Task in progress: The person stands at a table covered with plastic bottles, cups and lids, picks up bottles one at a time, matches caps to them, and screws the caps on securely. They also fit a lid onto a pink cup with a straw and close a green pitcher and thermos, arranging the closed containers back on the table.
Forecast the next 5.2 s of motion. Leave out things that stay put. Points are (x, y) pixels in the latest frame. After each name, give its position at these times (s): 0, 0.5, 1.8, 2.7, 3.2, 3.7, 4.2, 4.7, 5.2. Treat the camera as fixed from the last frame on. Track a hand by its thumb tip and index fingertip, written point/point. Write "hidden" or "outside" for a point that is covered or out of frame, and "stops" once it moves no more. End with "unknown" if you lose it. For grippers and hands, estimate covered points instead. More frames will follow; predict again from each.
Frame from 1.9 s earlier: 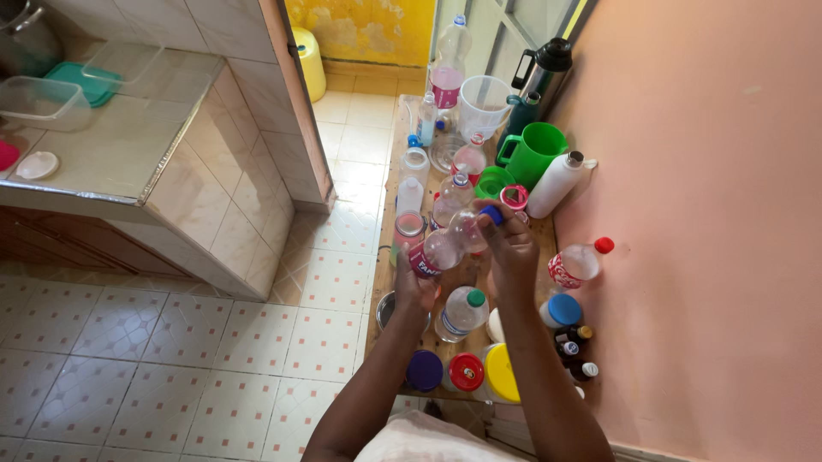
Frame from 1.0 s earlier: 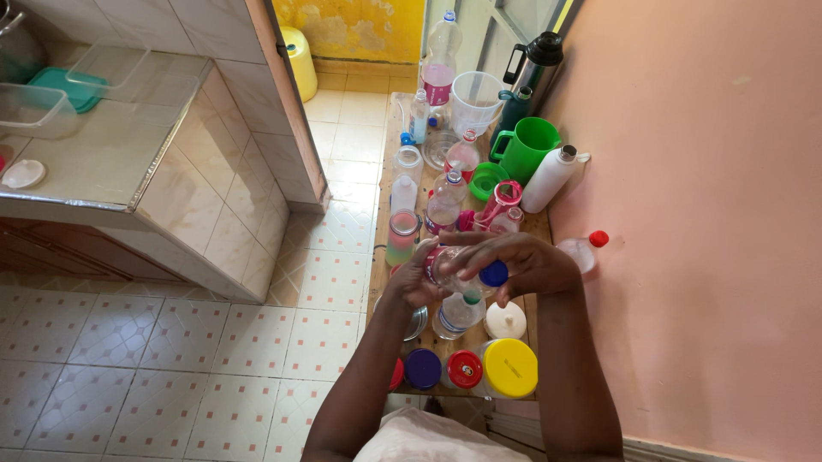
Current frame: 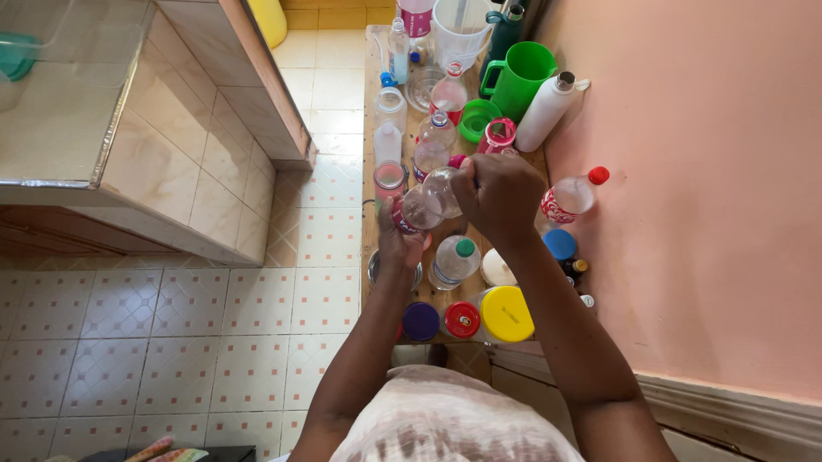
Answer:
small clear bottle with purple label: (426, 205) (435, 203) (504, 196) (504, 199) (514, 191) stops
blue bottle cap: hidden hidden (522, 181) (518, 188) (542, 190) stops
orange jar lid: hidden hidden hidden (410, 216) (410, 216) (410, 216) (408, 204) (447, 163) (458, 147)
left hand: (387, 200)/(399, 195) (401, 187)/(411, 191) (487, 203)/(496, 187) (478, 184)/(490, 165) (450, 157)/(454, 142) (431, 150)/(437, 136) (428, 142)/(435, 129) (450, 191)/(444, 145) (446, 192)/(420, 147)
right hand: (465, 163)/(476, 178) (470, 150)/(486, 165) (512, 178)/(527, 172) (502, 185)/(523, 170) (455, 185)/(454, 179) (427, 181)/(428, 169) (416, 206)/(414, 201) (456, 177)/(462, 182) (469, 136)/(450, 136)

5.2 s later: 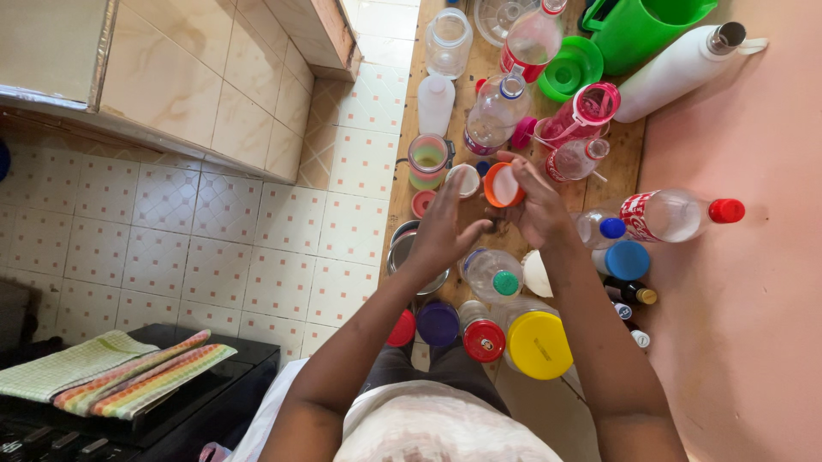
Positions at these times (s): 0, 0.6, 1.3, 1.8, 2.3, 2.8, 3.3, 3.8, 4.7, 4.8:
white jar with orange label: (462, 182) (459, 181) (497, 294) (456, 313) (486, 300) (486, 301) (485, 297) (476, 313) (462, 306) (463, 308)
orange jar lid: (503, 185) (526, 220) (567, 282) (525, 378) (503, 345) (493, 340) (485, 335) (510, 300) (473, 329) (476, 321)
left hand: (487, 226)/(459, 170) (456, 211)/(444, 183) (443, 199)/(470, 200) (434, 220)/(477, 220) (474, 220)/(501, 220) (483, 221)/(513, 223) (483, 215)/(511, 214) (474, 225)/(491, 217) (466, 226)/(494, 224) (471, 219)/(495, 218)
right hand: (523, 161)/(499, 156) (477, 208)/(470, 181) (537, 258)/(541, 240) (502, 336)/(510, 309) (508, 287)/(514, 249) (499, 286)/(492, 250) (479, 288)/(470, 249) (509, 250)/(548, 252) (476, 337)/(455, 288) (478, 324)/(470, 277)

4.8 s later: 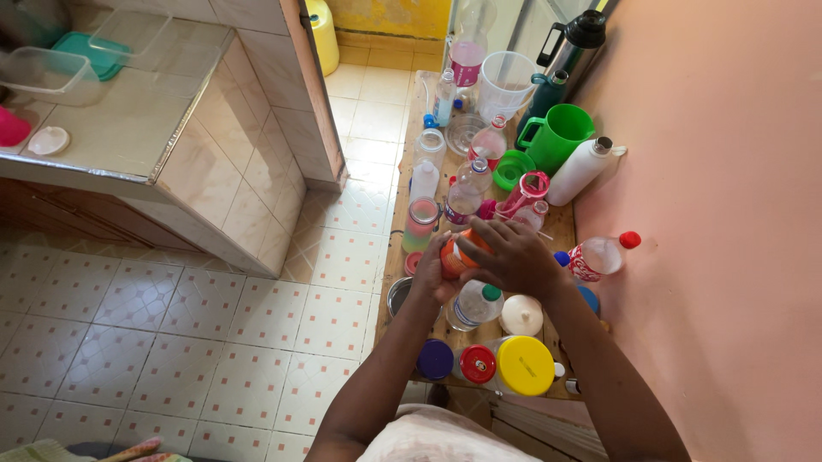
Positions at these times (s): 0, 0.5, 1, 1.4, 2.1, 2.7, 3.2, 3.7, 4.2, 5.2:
white jar with orange label: (456, 257) (453, 257) (452, 255) (456, 254) (457, 260) (453, 258) (458, 259) (451, 250) (475, 228) (461, 261)
orange jar lid: (473, 241) (470, 245) (470, 245) (469, 246) (464, 255) (458, 253) (464, 253) (457, 247) (490, 230) hidden
left hand: (445, 228)/(461, 230) (449, 229)/(472, 233) (439, 234)/(449, 232) (453, 231)/(468, 230) (462, 227)/(481, 232) (437, 229)/(457, 225) (441, 236)/(459, 230) (449, 222)/(461, 226) (449, 216)/(458, 216) (389, 239)/(387, 241)
right hand: (463, 281)/(459, 237) (460, 285)/(455, 242) (455, 245)/(470, 219) (456, 268)/(460, 245) (457, 275)/(462, 247) (439, 252)/(443, 231) (438, 253)/(473, 239) (450, 274)/(449, 248) (480, 226)/(489, 211) (454, 283)/(461, 264)

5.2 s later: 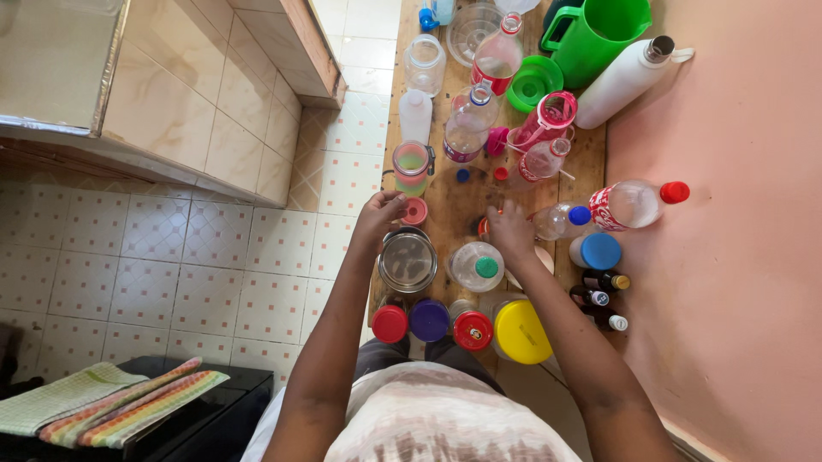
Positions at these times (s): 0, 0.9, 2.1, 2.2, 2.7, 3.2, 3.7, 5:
white jar with orange label: (485, 228) (515, 229) stops
pink and green water bottle: (411, 168) (411, 168) (411, 168) (411, 168) (431, 168) (447, 159) (446, 158) (436, 152)
pink spout lid with grey rim: hidden hidden (468, 209) (470, 214) (475, 147) (464, 149) (463, 148) (452, 142)
left hand: (403, 195)/(403, 195) (407, 208)/(409, 200) (464, 203)/(456, 194) (465, 201)/(456, 188) (459, 203)/(415, 135) (487, 171)/(464, 123) (486, 170)/(467, 127) (478, 164)/(457, 128)
right hand: (482, 240)/(492, 217) (445, 226)/(438, 202) (477, 241)/(451, 196) (479, 243)/(458, 197) (477, 174)/(470, 122) (474, 169)/(451, 130) (475, 167)/(454, 128) (435, 135)/(479, 140)

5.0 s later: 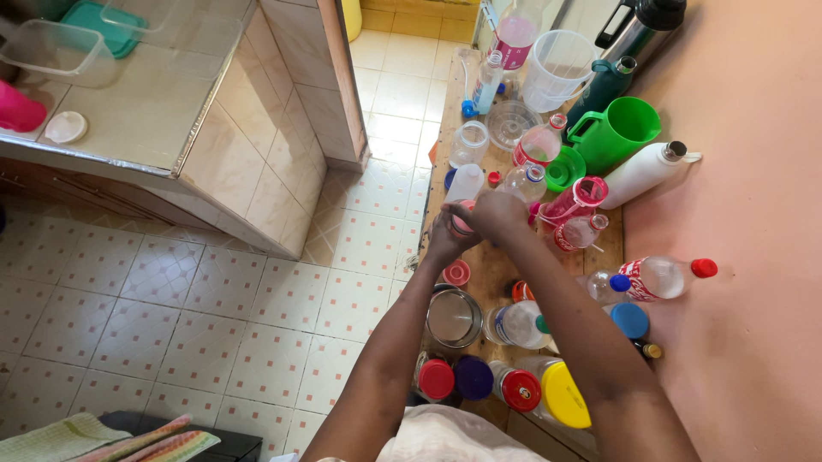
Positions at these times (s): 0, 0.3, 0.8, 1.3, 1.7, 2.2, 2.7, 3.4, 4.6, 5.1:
pink and green water bottle: (459, 225) (458, 228) (457, 225) (456, 219) (456, 218) hidden hidden (466, 228) (467, 202) (482, 208)
pink spout lid with grey rim: (464, 216) (462, 222) (460, 218) (461, 210) (460, 209) (460, 210) (464, 213) (470, 217) (482, 201) (490, 200)
left hand: (484, 235)/(464, 204) (484, 235)/(468, 208) (483, 236)/(466, 203) (481, 234)/(464, 201) (482, 234)/(465, 201) (487, 240)/(471, 208) (478, 226)/(467, 208) (489, 237)/(486, 209) (482, 228)/(495, 209) (479, 229)/(504, 215)
right hand: (451, 210)/(486, 215) (468, 228)/(454, 214) (469, 225)/(454, 197) (461, 219)/(475, 189) (458, 228)/(474, 212) (444, 210)/(478, 207) (456, 209)/(478, 204) (461, 213)/(481, 208) (473, 190)/(502, 202) (486, 194)/(508, 198)

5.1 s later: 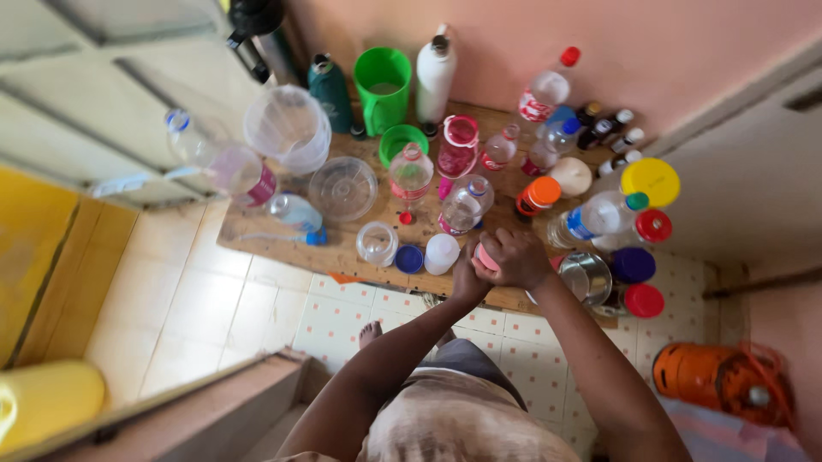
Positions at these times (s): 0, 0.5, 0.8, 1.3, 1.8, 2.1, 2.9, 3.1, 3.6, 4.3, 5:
pink and green water bottle: (478, 262) (478, 256) (485, 259) (494, 261) (490, 266) (493, 267) (502, 270) (500, 271) (501, 273) (502, 274) (504, 286)
pink spout lid with grey rim: (487, 257) (485, 249) (493, 252) (502, 254) (500, 259) (504, 261) (519, 261) (519, 262) (515, 265) (514, 269) (508, 284)
round pink cap: (520, 282) (520, 282) (520, 282) (515, 254) (509, 223) (561, 199) (551, 247) (540, 260) (532, 263) (528, 265) (514, 281)
left hand: (499, 265)/(483, 238) (498, 265)/(492, 247) (503, 273)/(487, 244) (520, 273)/(496, 243) (514, 280)/(494, 249) (516, 281)/(498, 249) (526, 282)/(514, 248) (527, 286)/(517, 247) (529, 288)/(515, 247) (529, 288)/(518, 252) (531, 305)/(522, 271)
right hand: (476, 260)/(487, 236) (475, 240)/(499, 240) (515, 244)/(525, 235) (506, 261)/(511, 245) (496, 234)/(503, 208) (586, 192)/(560, 193) (559, 270)/(555, 223) (547, 288)/(533, 238) (523, 289)/(532, 245) (524, 275)/(532, 248) (508, 271)/(525, 254)

